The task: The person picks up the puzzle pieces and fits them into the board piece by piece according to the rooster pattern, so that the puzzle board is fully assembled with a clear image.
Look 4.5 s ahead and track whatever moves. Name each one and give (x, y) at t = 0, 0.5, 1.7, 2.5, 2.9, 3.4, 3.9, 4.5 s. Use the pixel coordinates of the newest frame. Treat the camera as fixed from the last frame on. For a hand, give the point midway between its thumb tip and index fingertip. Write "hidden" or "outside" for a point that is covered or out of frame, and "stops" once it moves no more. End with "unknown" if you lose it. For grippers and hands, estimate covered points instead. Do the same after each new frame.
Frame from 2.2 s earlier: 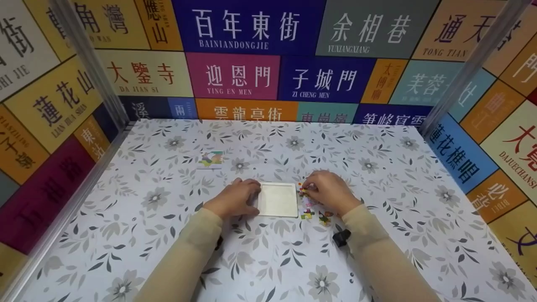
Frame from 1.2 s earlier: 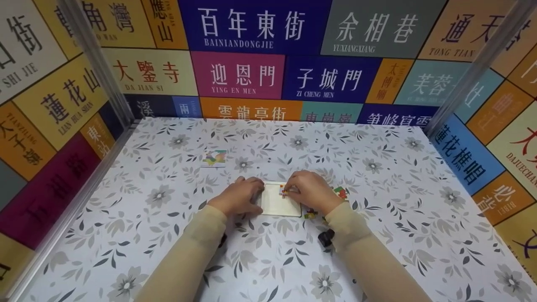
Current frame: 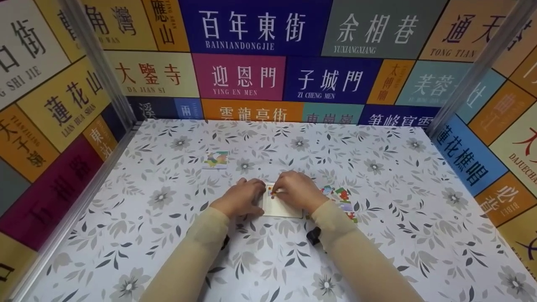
right hand: (280, 190) (278, 187) (304, 190) (327, 189) (334, 188) (334, 188) (334, 189) (328, 188)

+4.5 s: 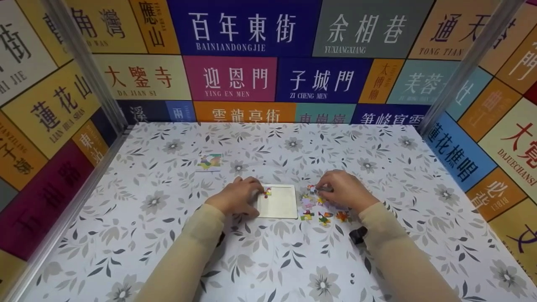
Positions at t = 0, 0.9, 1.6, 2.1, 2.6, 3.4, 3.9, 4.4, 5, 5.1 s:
light blue and pink puzzle piece: (315, 188) (286, 190) (275, 190) stops
right hand: (322, 187) (297, 188) (287, 189) (283, 190) stops

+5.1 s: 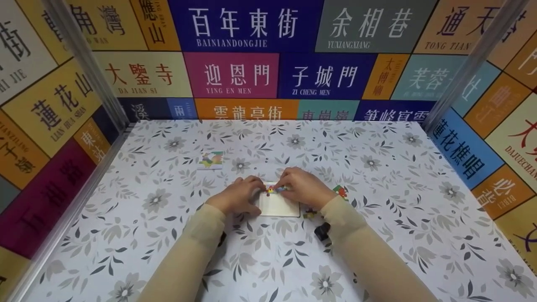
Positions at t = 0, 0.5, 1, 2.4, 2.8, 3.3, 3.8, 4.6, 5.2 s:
green and red puzzle piece: (340, 191) (340, 191) (340, 191) (340, 191) (342, 192) (343, 191) (341, 190) (323, 191) (306, 190)
right hand: (283, 187) (299, 185) (320, 185) (347, 187) (346, 187) (347, 187) (346, 187) (327, 187) (311, 188)

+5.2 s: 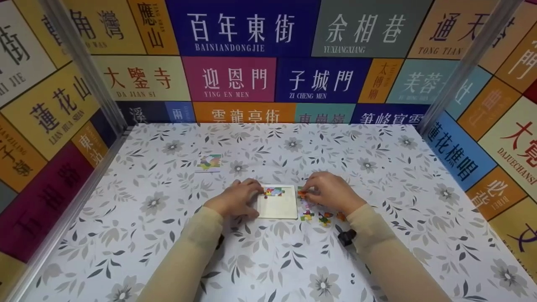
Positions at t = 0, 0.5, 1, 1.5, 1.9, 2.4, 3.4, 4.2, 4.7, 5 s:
green and red puzzle piece: (303, 192) (291, 193) (286, 192) stops
right hand: (308, 190) (297, 191) (292, 191) (292, 192) (296, 191) (303, 192) (315, 201) (314, 212) stops

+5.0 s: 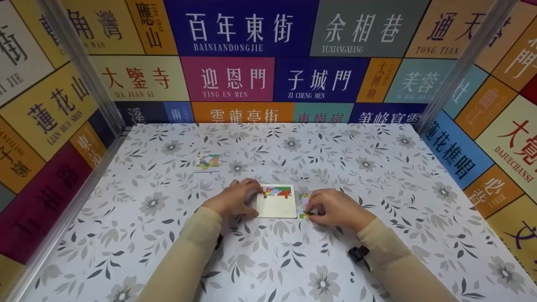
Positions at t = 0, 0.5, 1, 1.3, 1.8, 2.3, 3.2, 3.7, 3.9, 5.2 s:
green, yellow and purple puzzle piece: (305, 215) (299, 212) (287, 209) (279, 206) (271, 203) (266, 201) stops
right hand: (313, 212) (308, 209) (295, 204) (287, 202) (279, 199) (274, 198) (279, 198) (294, 196) (299, 198) (327, 209)

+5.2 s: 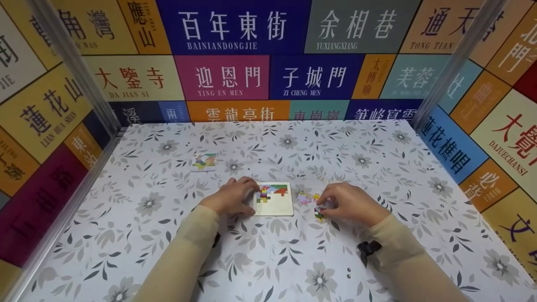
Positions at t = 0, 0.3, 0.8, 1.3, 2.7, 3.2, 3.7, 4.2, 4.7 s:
dark green and maroon puzzle piece: (320, 214) (320, 214) (319, 215) (311, 207) (274, 199) stops
right hand: (324, 206) (326, 210) (326, 212) (319, 206) (282, 196) stops

